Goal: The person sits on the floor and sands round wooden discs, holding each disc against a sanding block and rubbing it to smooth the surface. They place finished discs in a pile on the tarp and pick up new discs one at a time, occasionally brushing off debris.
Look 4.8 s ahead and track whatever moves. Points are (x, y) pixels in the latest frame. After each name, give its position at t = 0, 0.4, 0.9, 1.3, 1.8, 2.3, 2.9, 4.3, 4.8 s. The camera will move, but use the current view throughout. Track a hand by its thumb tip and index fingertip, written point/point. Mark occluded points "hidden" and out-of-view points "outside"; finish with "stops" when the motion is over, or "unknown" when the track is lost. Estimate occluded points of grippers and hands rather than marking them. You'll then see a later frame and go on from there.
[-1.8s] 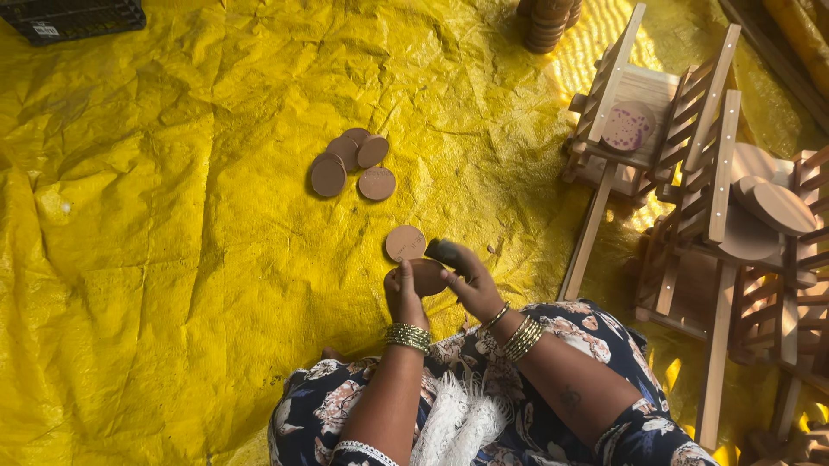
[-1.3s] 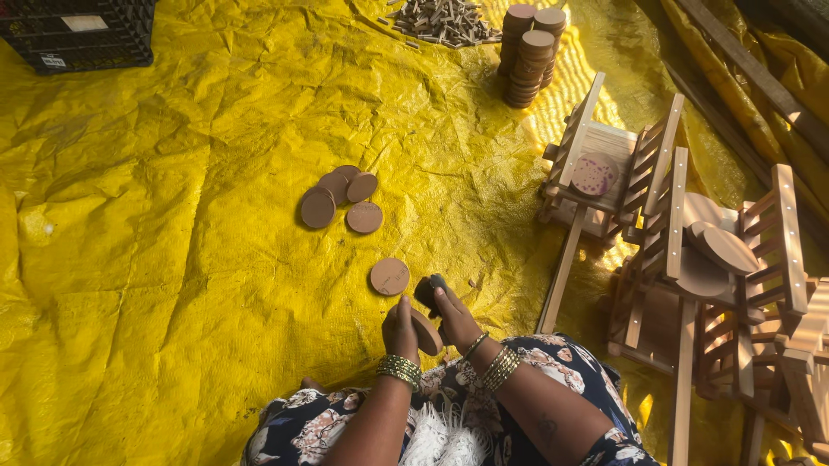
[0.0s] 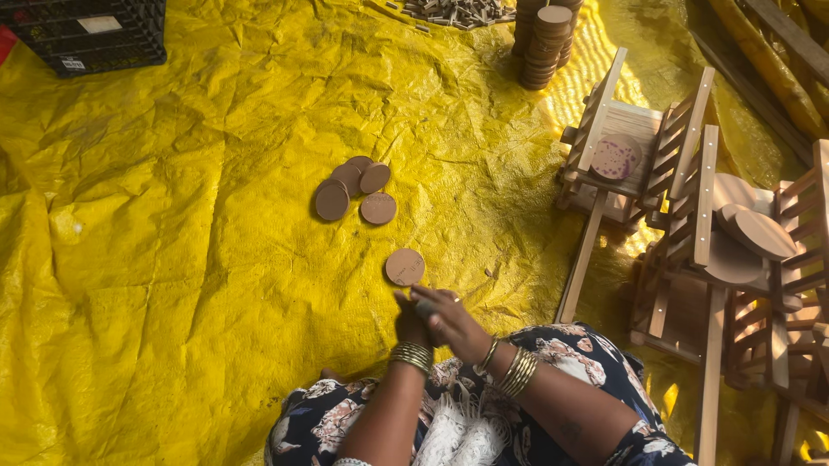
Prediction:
round wooden disc: hidden (391, 298) (385, 305) (380, 310) (461, 335) (438, 298) (446, 289) (456, 328) (421, 300)
dark piece of sandpaper: (425, 307) (447, 289) (421, 306) (414, 339) (467, 278) (452, 293) (468, 278) (456, 277) (431, 280)
left hand: (425, 285)/(428, 300) (348, 297)/(384, 294) (390, 283)/(423, 289) (351, 291)/(384, 295) (444, 293)/(448, 304) (429, 279)/(424, 289) (451, 289)/(442, 274) (443, 301)/(463, 297) (404, 284)/(426, 280)
right hand: (434, 319)/(414, 296) (452, 308)/(435, 287) (428, 324)/(413, 297) (428, 343)/(405, 326) (462, 283)/(448, 269) (456, 300)/(458, 273) (461, 281)/(459, 270) (454, 289)/(447, 274) (435, 313)/(421, 295)

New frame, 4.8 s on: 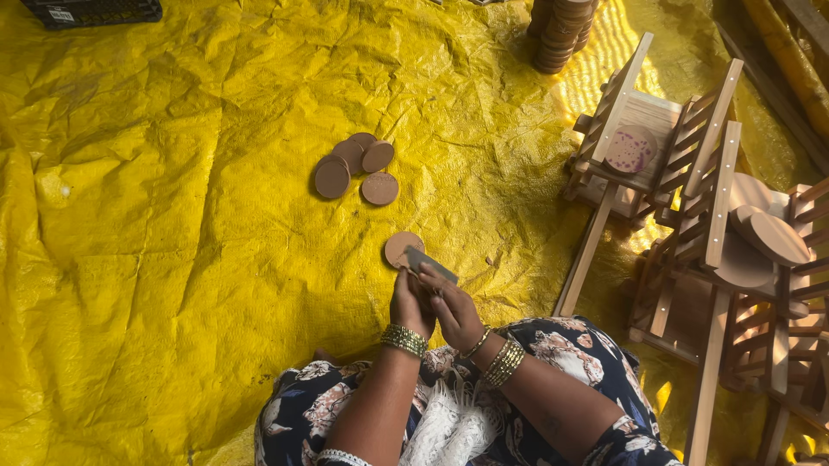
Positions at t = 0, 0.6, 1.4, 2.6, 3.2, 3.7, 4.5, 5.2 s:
round wooden disc: (418, 285) (423, 286) (410, 285) (415, 277) (401, 280) hidden hidden hidden
dark piece of sandpaper: (430, 265) (495, 287) (483, 269) (445, 285) (414, 297) (407, 292) (418, 288) (428, 285)
left hand: (402, 268)/(424, 264) (393, 277)/(414, 269) (380, 273)/(401, 261) (419, 269)/(416, 256) (390, 268)/(414, 257) (406, 267)/(427, 265) (429, 282)/(447, 288) (471, 312)/(470, 301)
right hand: (432, 298)/(418, 280) (495, 234)/(492, 222) (482, 287)/(485, 261) (449, 298)/(437, 266) (439, 299)/(409, 265) (423, 295)/(414, 261) (428, 282)/(416, 258) (441, 285)/(430, 269)

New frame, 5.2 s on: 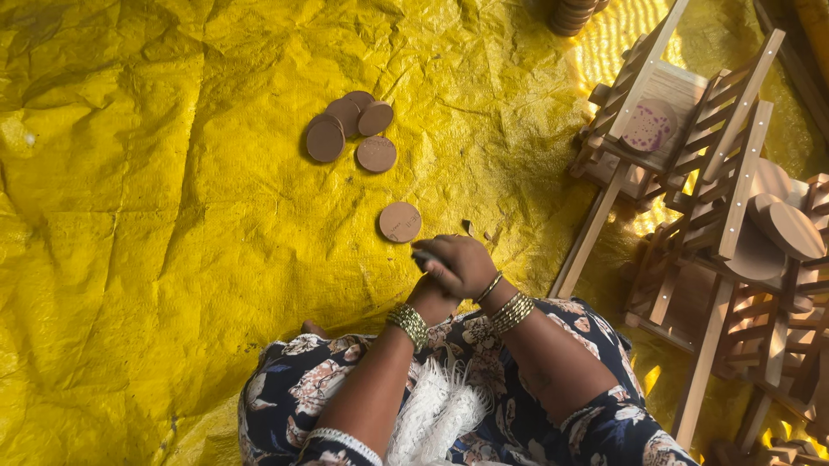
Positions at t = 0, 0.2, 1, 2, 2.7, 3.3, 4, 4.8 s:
round wooden disc: hidden (456, 274) (452, 278) hidden hidden hidden hidden (423, 278)
dark piece of sandpaper: (424, 259) (451, 234) (452, 235) hidden hidden hidden hidden hidden
left hand: (464, 287)/(464, 276) (462, 285)/(462, 268) (456, 285)/(460, 272) (449, 273)/(447, 262) (438, 264)/(438, 256) (427, 253)/(436, 249) (431, 260)/(429, 263) (411, 252)/(425, 242)
right hand: (436, 259)/(425, 242) (455, 224)/(436, 228) (450, 230)/(440, 236) (430, 253)/(421, 243) (432, 238)/(420, 231) (420, 257)/(414, 234) (425, 247)/(415, 234) (417, 253)/(408, 228)

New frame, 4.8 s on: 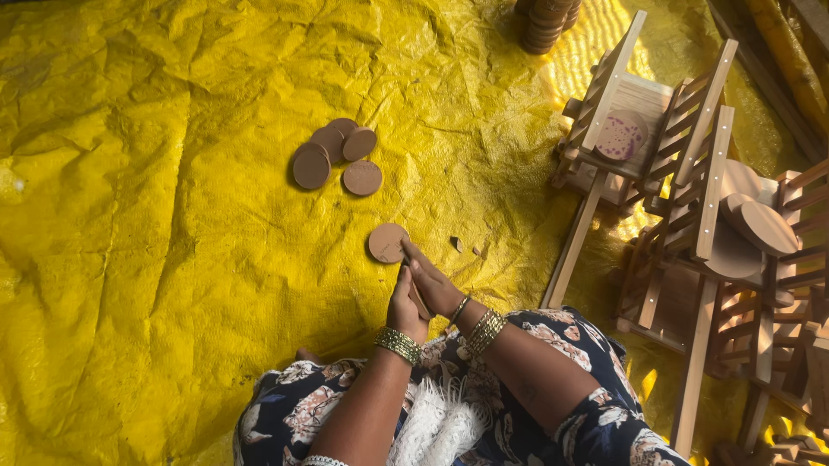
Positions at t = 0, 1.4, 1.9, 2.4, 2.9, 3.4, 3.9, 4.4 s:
round wooden disc: (417, 296) hidden (419, 289) (399, 285) (410, 258) (421, 262) (413, 272) (405, 283)
dark piece of sandpaper: hidden (391, 273) (431, 276) (405, 275) (420, 290) (434, 255) hidden hidden
left hand: (404, 271)/(417, 260) (372, 268)/(399, 256) (398, 268)/(420, 253) (387, 270)/(401, 260) (394, 275)/(403, 261) (414, 280)/(411, 266) (383, 265)/(412, 253) (387, 268)/(405, 256)
right hand: (409, 272)/(399, 248) (391, 308)/(390, 263) (422, 248)/(414, 243) (409, 295)/(403, 240) (409, 294)/(407, 272) (438, 263)/(435, 214) (426, 316)/(401, 269) (435, 309)/(418, 252)

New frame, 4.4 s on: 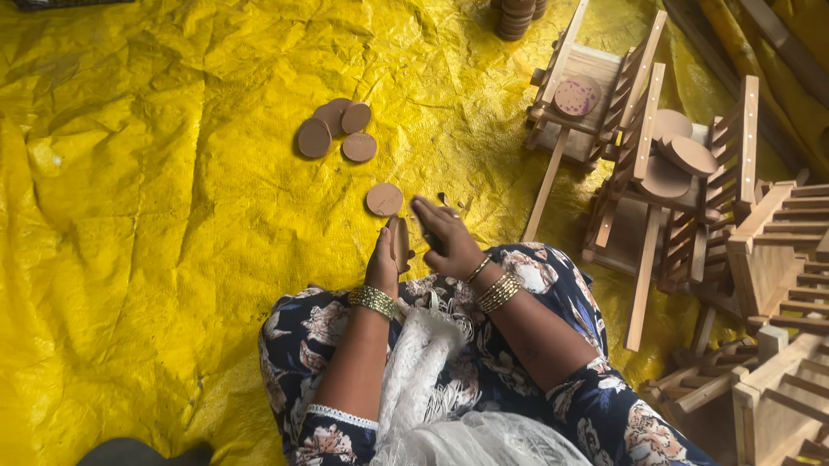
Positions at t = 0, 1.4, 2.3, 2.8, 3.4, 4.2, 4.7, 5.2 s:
dark piece of sandpaper: hidden (456, 239) (406, 247) (427, 217) (430, 212) (430, 231) (407, 238) (425, 224)
left hand: (383, 228)/(400, 220) (372, 240)/(391, 221) (397, 233)/(416, 226) (399, 232)/(417, 226) (391, 230)/(410, 222) (382, 229)/(405, 218) (393, 229)/(417, 228) (391, 226)/(416, 221)
right hand: (426, 257)/(409, 205) (448, 252)/(444, 224) (426, 258)/(408, 226) (438, 243)/(430, 204) (435, 244)/(425, 207) (429, 258)/(423, 213) (423, 269)/(406, 234) (439, 248)/(422, 210)

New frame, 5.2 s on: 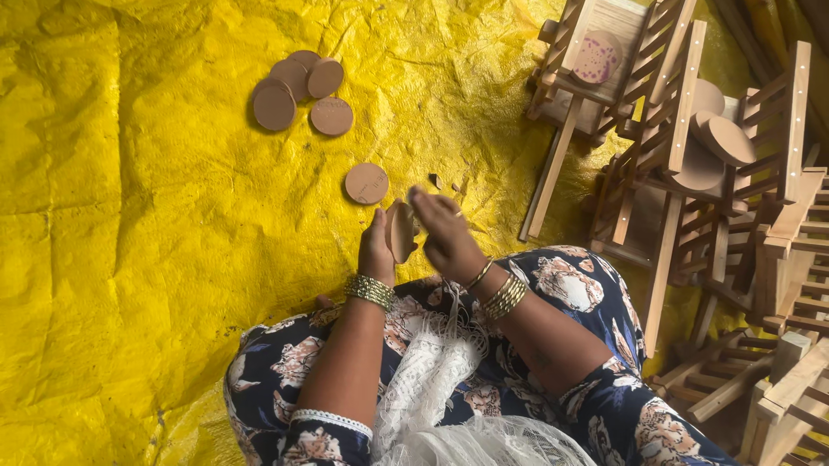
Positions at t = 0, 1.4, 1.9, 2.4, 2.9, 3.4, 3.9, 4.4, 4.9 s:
round wooden disc: (399, 232) (386, 222) (374, 223) (398, 230) hidden hidden hidden (429, 244) (420, 245)
dark piece of sandpaper: (414, 210) (401, 232) (407, 233) (412, 207) (409, 212) (406, 212) (412, 211) (418, 211) (405, 216)
left hand: (374, 210)/(401, 202) (354, 207)/(390, 199) (349, 207)/(378, 202) (364, 213)/(377, 199) (403, 218)/(419, 220) (397, 218)/(417, 221) (391, 222)/(411, 219) (435, 235)/(438, 228) (430, 244)/(430, 234)
right hand: (430, 236)/(411, 195) (417, 269)/(380, 242) (421, 267)/(384, 233) (423, 233)/(423, 193) (419, 219)/(412, 194) (415, 228)/(406, 203) (414, 229)/(406, 204) (430, 204)/(415, 205) (418, 209)/(409, 204)

